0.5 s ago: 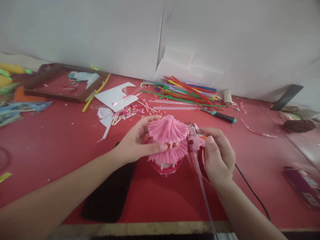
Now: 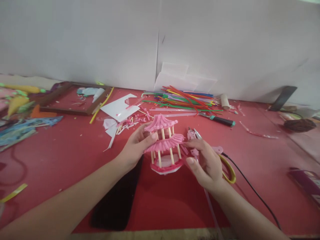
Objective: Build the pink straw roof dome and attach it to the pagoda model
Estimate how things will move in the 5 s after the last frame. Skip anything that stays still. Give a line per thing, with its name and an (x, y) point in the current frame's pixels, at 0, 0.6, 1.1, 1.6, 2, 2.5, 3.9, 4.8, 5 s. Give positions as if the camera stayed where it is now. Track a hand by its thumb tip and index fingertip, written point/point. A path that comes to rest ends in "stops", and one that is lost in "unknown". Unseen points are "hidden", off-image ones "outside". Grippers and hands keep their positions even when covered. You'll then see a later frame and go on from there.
pink pagoda model: (164, 143) (166, 140) (168, 138) (168, 138) (167, 141) (167, 147) (165, 148) (164, 151) (163, 151)
left hand: (158, 135)/(157, 124) (170, 151)/(153, 122) (157, 143)/(153, 124) (170, 152)/(162, 122) (175, 159)/(163, 126) (179, 175)/(171, 134) (167, 146)/(168, 139) stops
right hand: (186, 157)/(186, 146) (170, 159)/(175, 161) (190, 149)/(185, 146) (183, 148)/(175, 143) (183, 152)/(176, 149) (176, 148)/(179, 149) (176, 145)/(173, 146) stops

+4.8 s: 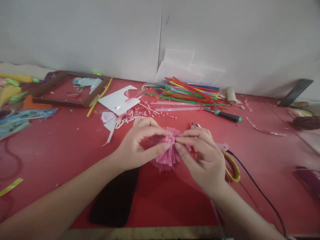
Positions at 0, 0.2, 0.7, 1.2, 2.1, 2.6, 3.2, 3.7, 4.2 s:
pink pagoda model: (166, 148) (166, 148) (165, 148) (166, 148) (168, 148) (168, 146) (168, 145) (164, 136) (162, 128)
left hand: (169, 144)/(172, 136) (169, 144)/(172, 136) (169, 143)/(169, 136) (170, 145)/(169, 135) (168, 143)/(169, 139) (151, 140)/(162, 119) (164, 160)/(159, 122) (163, 134)/(153, 118) (158, 156)/(149, 106)
right hand: (179, 142)/(174, 142) (179, 144)/(174, 143) (180, 143)/(174, 143) (179, 143)/(175, 143) (175, 144)/(175, 144) (192, 146)/(186, 139) (187, 148)/(183, 146) (183, 148)/(184, 134) (188, 144)/(189, 132)

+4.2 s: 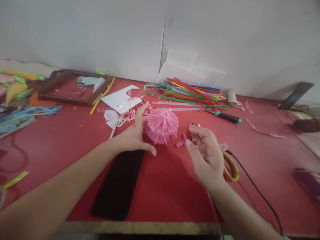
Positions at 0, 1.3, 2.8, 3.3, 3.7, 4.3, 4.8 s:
pink pagoda model: (162, 127) (170, 116) hidden (161, 125) (161, 124) (161, 126) (165, 142)
pink hot glue gun: (199, 141) (199, 141) (199, 141) (218, 139) (244, 146) stops
scissors with red and yellow handles: (221, 159) (221, 159) (221, 159) (221, 159) (221, 159) (207, 149) (201, 134)
left hand: (159, 154)/(151, 105) (167, 130)/(159, 120) unknown
right hand: (188, 142)/(190, 131) (181, 142)/(185, 139) (211, 137)/(205, 132) (229, 145)/(222, 137) (249, 145)/(239, 136) (215, 157)/(212, 155) (204, 123)/(199, 120)

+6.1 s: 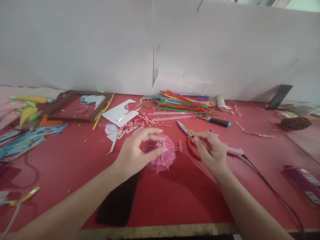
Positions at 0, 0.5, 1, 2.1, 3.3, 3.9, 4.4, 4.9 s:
bunch of short pink straw offcuts: (178, 147) (178, 147) (180, 147) hidden (189, 125) stops
left hand: (165, 148)/(161, 133) (165, 153)/(168, 142) (141, 149)/(153, 122) (165, 167)/(155, 134) (155, 160)/(152, 135) stops
right hand: (197, 139)/(193, 137) (191, 141)/(187, 141) (184, 146)/(180, 140) (190, 124)/(190, 125) (176, 100)/(176, 96) (176, 100)/(176, 96) (177, 102)/(177, 97) (181, 96)/(183, 92)

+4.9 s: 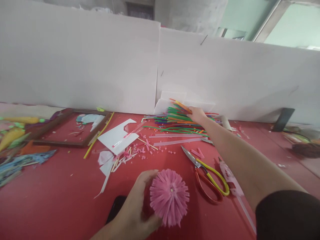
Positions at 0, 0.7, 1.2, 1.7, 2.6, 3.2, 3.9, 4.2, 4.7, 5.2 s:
pink pagoda model: (169, 197) (168, 197) (168, 195) (167, 194) (162, 174) (170, 195) stops
bundle of multicolored straws: (183, 119) (183, 122) (183, 123) (183, 123) (199, 136) stops
long pink straw strip: hidden hidden hidden hidden (188, 106) (197, 139) (195, 159) (194, 166) (208, 175) (192, 170)
left hand: (159, 207)/(157, 174) (160, 206)/(156, 173) (158, 203)/(153, 171) (156, 204)/(154, 172) (165, 189)/(147, 157) (145, 142)/(164, 136) (174, 158)/(184, 160) (180, 165)/(184, 169) (193, 189)/(200, 203) (182, 163)/(183, 176)

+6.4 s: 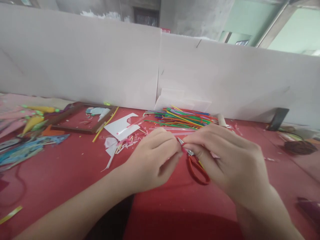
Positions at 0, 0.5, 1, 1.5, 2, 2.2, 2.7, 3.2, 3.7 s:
long pink straw strip: (183, 146) (185, 145) (186, 146) (186, 147) (188, 150) (183, 144) (190, 155) (183, 149) (195, 165)
left hand: (176, 149)/(177, 158) (178, 152)/(181, 161) (179, 154)/(182, 167) (185, 156)/(186, 168) (182, 156)/(187, 166) (177, 147)/(180, 156) (186, 156)/(185, 166) (179, 142)/(177, 150) (194, 168)/(192, 178)
right hand: (194, 144)/(187, 150) (195, 139)/(189, 146) (191, 138)/(190, 146) (197, 139)/(190, 147) (199, 141)/(195, 150) (194, 150)/(192, 160) (193, 141)/(198, 152) (202, 157)/(190, 162) (199, 150)/(200, 162)

